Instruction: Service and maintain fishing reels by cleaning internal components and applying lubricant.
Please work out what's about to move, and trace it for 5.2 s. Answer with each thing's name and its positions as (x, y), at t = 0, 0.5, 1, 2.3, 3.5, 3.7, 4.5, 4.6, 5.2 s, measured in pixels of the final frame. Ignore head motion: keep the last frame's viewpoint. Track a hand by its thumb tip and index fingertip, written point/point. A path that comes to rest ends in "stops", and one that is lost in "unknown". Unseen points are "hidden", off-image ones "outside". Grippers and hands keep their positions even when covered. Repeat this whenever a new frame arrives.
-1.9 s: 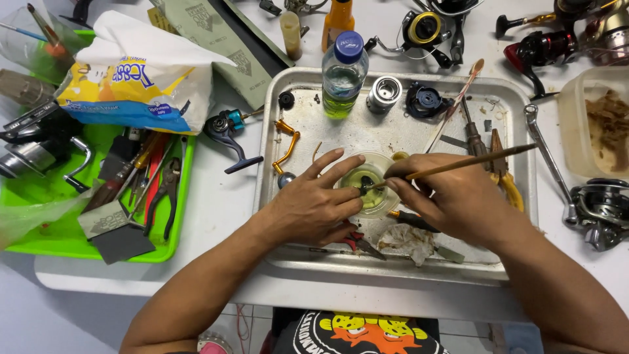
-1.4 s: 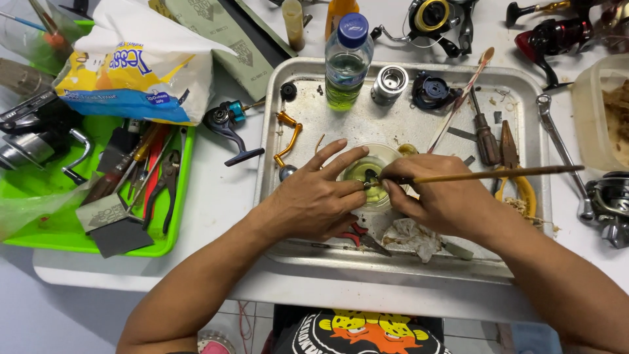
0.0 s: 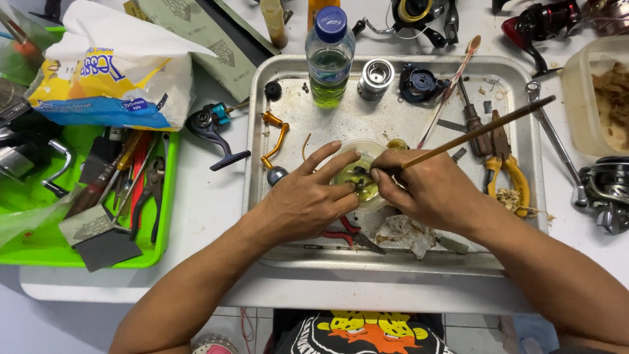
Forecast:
long wooden-handled paintbrush: (458, 141) (464, 147) (447, 138) (456, 138) (454, 144) (448, 137) (438, 136) (449, 153) (448, 149)
right hand: (375, 172)/(371, 170) (373, 173)/(372, 172) (374, 173)/(373, 172) (373, 172)/(371, 173) (374, 171)/(370, 172) (369, 173)/(368, 171) (364, 180)/(367, 174) stops

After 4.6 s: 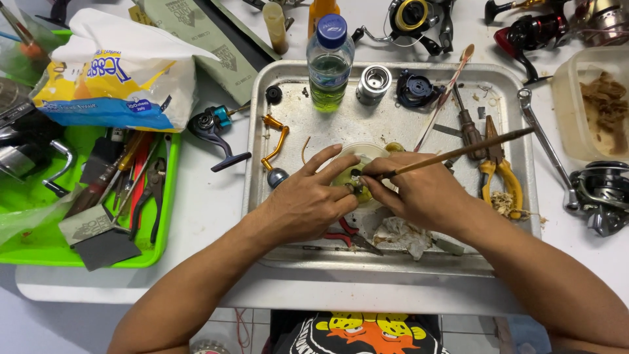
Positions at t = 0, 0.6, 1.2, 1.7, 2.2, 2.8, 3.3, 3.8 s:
long wooden-handled paintbrush: (445, 156) (445, 152) (438, 146) (435, 139) (441, 149) (436, 145) (435, 159) (427, 164)

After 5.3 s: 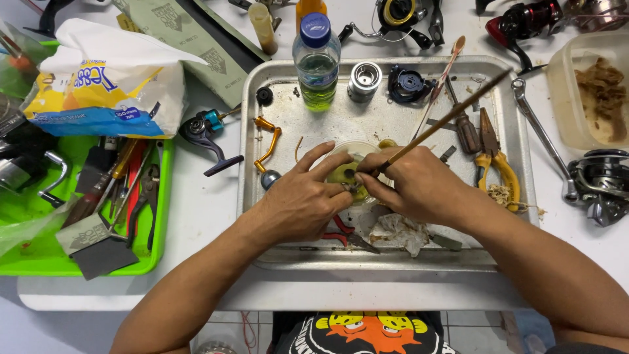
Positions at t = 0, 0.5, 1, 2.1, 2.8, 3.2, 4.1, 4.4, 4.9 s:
long wooden-handled paintbrush: (432, 130) (438, 132) (425, 131) (449, 143) (445, 131) (464, 134) (477, 149) (463, 146) (463, 141)
small metal pinion gear: (351, 188) (352, 186) (355, 190) (353, 176) (354, 177) (359, 175) stops
left hand: (337, 200)/(345, 201) (338, 199)/(347, 199) (339, 204)/(353, 193) (341, 173)/(339, 164) (343, 171)/(339, 161) (339, 169)/(334, 161) (344, 165)/(335, 158) stops
right hand: (357, 175)/(361, 176) (359, 172)/(361, 172) (355, 178)/(359, 177) (363, 171)/(367, 170) (360, 169)/(365, 168) (363, 164)/(364, 162) (361, 169)/(362, 165) stops

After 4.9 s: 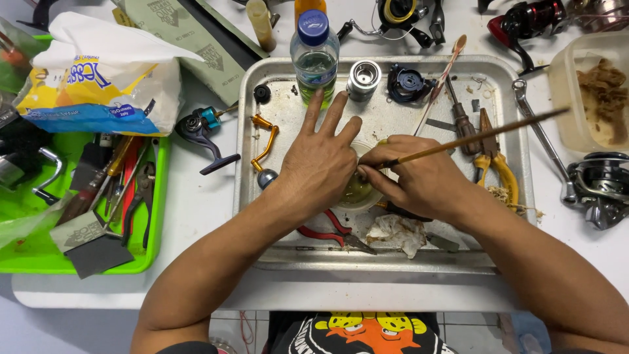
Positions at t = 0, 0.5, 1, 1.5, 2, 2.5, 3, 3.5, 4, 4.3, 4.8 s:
long wooden-handled paintbrush: (464, 141) (455, 157) (451, 150) (472, 161) (459, 154) (473, 159) (436, 155) (452, 150) (452, 156) (449, 173) (449, 157)

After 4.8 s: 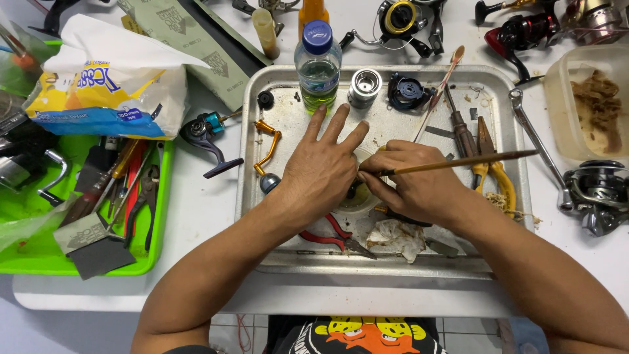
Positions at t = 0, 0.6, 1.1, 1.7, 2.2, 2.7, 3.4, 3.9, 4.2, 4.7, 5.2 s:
long wooden-handled paintbrush: (446, 164) (461, 154) (458, 160) (449, 169) (450, 155) (472, 156) (509, 114) (512, 96) (506, 143) (502, 171) (503, 163)
left hand: (348, 167)/(342, 159) (346, 167)/(340, 159) (347, 166)/(341, 159) (348, 169)/(341, 161) (347, 168)/(341, 160) (348, 167)/(341, 159) (345, 175)/(336, 165) (353, 163)/(337, 161) (351, 161)/(340, 162) (359, 174)/(350, 157) (354, 170)/(345, 160)
right hand: (363, 175)/(361, 173) (363, 175)/(360, 172) (361, 175)/(359, 173) (362, 173)/(362, 170) (362, 175)/(363, 173) (364, 173)/(362, 168) (404, 146)/(396, 157) (392, 150)/(390, 163) (374, 169)/(372, 173) (369, 172)/(368, 171) (367, 175)/(370, 179)

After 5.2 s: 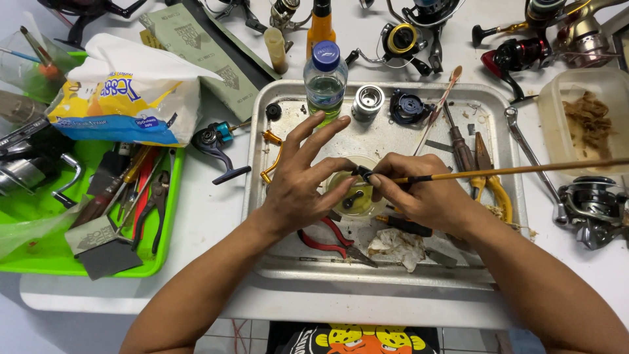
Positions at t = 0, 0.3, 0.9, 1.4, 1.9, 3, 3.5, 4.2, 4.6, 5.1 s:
long wooden-handled paintbrush: (499, 172) (491, 231) (488, 185) (489, 184) (488, 211) (490, 135) (489, 242) (489, 145) (486, 219) (492, 109)
small dark reel slider block: (362, 172) (361, 180) (354, 184) (352, 186) (354, 185) (352, 178) (351, 170) (350, 178) (348, 172) (357, 177)
left hand: (358, 176)/(350, 167) (358, 185)/(353, 173) (353, 194)/(350, 180) (353, 191)/(351, 182) (352, 189)/(346, 179) (354, 183)/(350, 174) (354, 172)/(342, 168) (350, 183)/(348, 173) (349, 177)/(342, 170) (354, 170)/(343, 177)
right hand: (370, 182)/(373, 186) (370, 187)/(370, 179) (392, 181)/(382, 174) (394, 187)/(389, 181) (379, 196)/(389, 189) (409, 155)/(402, 164) (375, 190)/(385, 182) (405, 163)/(390, 166) (382, 190)/(378, 177) (396, 148)/(392, 167)

